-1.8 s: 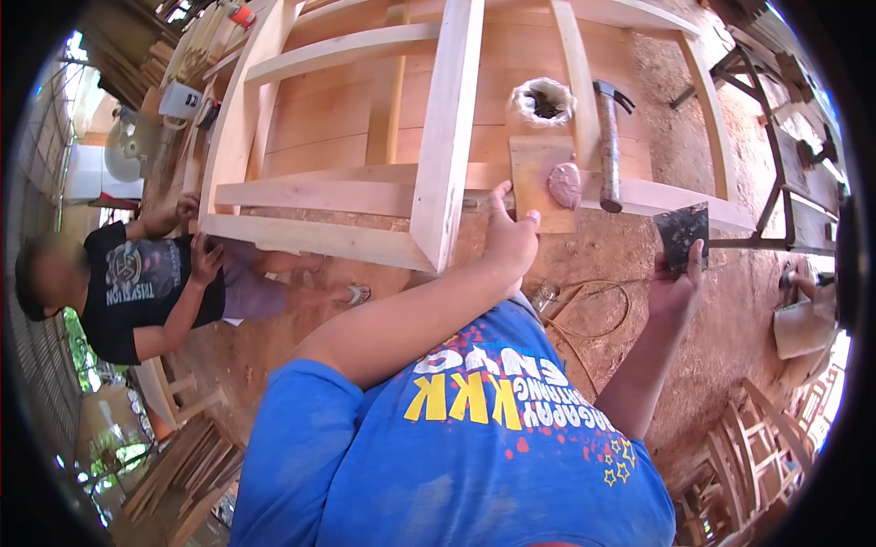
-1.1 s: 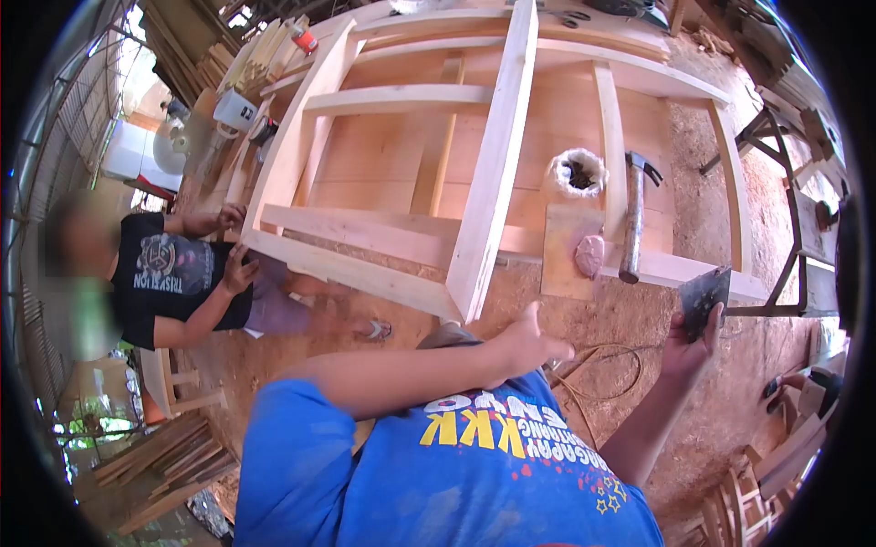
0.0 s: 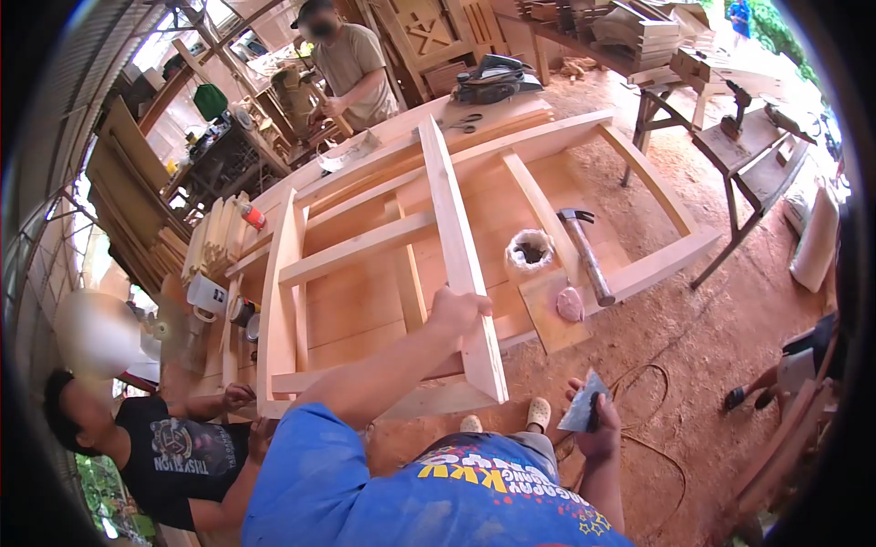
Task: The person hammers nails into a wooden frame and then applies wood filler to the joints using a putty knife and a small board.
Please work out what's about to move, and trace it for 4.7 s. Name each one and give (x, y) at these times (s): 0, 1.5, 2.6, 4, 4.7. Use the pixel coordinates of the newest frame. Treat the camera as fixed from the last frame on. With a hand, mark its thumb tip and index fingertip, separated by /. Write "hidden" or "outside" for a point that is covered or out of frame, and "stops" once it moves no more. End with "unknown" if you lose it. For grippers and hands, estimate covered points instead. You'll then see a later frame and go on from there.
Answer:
light wooden frame with crossbars: (370, 280) (209, 296) (233, 316) (323, 351) (246, 402)
flat metal putty knife: (584, 403) (378, 408) (456, 373) (525, 313) (241, 435)
left hand: (490, 304)/(478, 294) (99, 243)/(132, 196) (162, 264)/(194, 262) (253, 382)/(273, 376) (292, 449)/(264, 426)
right hand: (604, 394)/(587, 377) (384, 391)/(366, 387) (468, 363)/(459, 343) (526, 305)/(529, 292) (245, 432)/(233, 432)

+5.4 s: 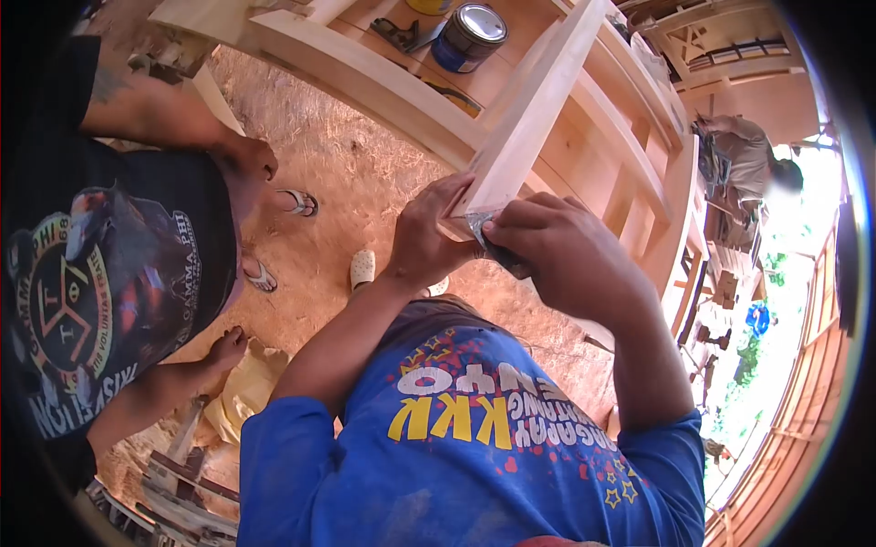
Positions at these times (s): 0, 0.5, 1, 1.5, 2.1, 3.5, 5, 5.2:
flat metal putty knife: (495, 242) (500, 219) (506, 223) (512, 218) (712, 370) (657, 347) (643, 360) (597, 338)
left hand: (496, 243)/(474, 174) (497, 247)/(471, 175) (503, 241)/(476, 170) (497, 232)/(472, 177) (474, 309)/(467, 280) (638, 326)/(635, 327) (452, 317)/(439, 302) (470, 305)/(454, 282)
right hand: (531, 258)/(495, 235) (538, 224)/(498, 214) (539, 235)/(508, 214) (541, 233)/(510, 222) (718, 382)/(724, 358) (657, 352)/(654, 347) (649, 366)/(641, 355) (609, 343)/(597, 336)

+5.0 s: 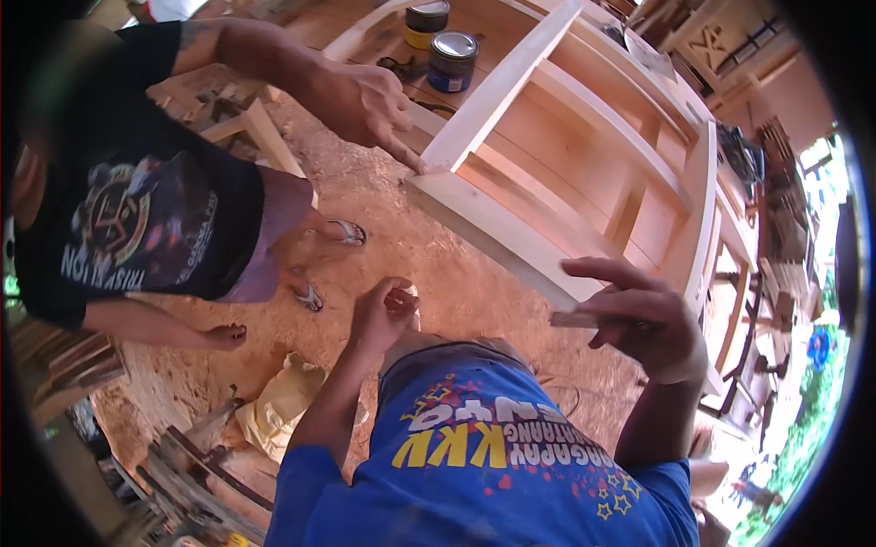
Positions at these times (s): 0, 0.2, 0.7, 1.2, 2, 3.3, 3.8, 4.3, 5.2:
flat metal putty knife: (589, 321) (518, 290) (523, 202) (521, 177) (491, 184) hidden (392, 151) (430, 146) (413, 160)
left hand: (419, 303)/(410, 289) (414, 275)/(406, 256) (359, 317)/(352, 314) (372, 329)/(362, 326) (411, 244)/(387, 194) (425, 204)/(402, 167) (430, 201)/(398, 169) (437, 206)/(399, 180) (396, 226)/(376, 199)
right hand: (603, 332)/(582, 311) (542, 301)/(514, 285) (532, 194)/(514, 200) (526, 168)/(524, 180) (497, 173)/(486, 169) (465, 155)/(431, 173) (420, 129)/(400, 145) (465, 135)/(462, 140) (456, 160)/(425, 158)

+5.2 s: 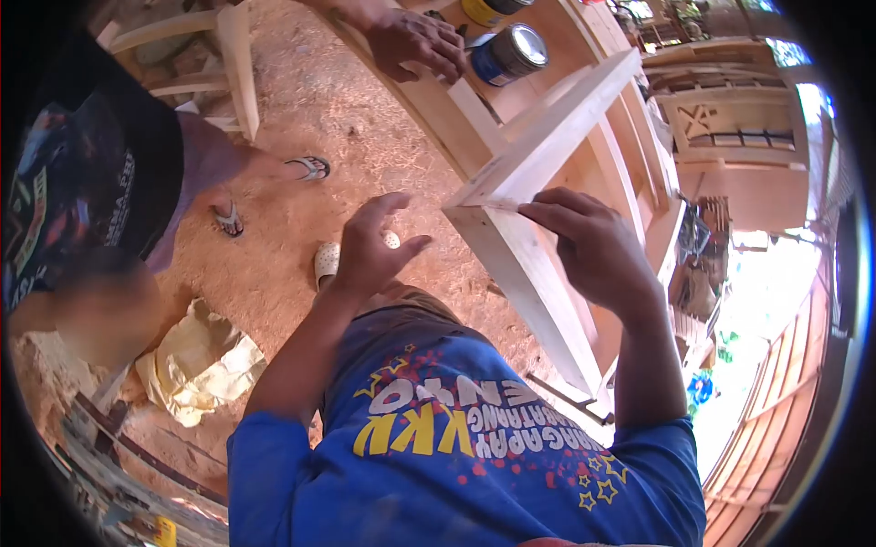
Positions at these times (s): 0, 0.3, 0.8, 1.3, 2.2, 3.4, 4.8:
flat metal putty knife: (512, 204) (519, 228) (531, 218) (592, 227) (555, 225) (565, 222) (545, 230)
left hand: (426, 239)/(406, 199) (403, 246)/(388, 207) (372, 250)/(359, 213) (389, 236)/(371, 196) (478, 233)/(460, 194) (480, 234)/(462, 192) (353, 239)/(368, 186)
right hand: (563, 232)/(531, 213) (549, 258)/(517, 230) (569, 233)/(527, 217) (605, 242)/(589, 222) (559, 209)/(540, 202) (571, 214)/(555, 206) (568, 230)/(538, 211)

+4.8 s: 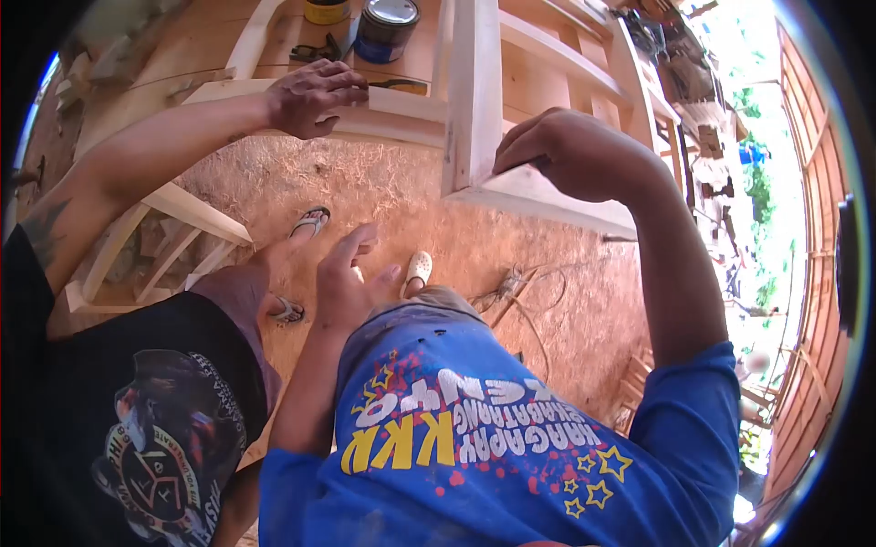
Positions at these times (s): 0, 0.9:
right hand: (537, 153)/(505, 155) (549, 183)/(509, 188)

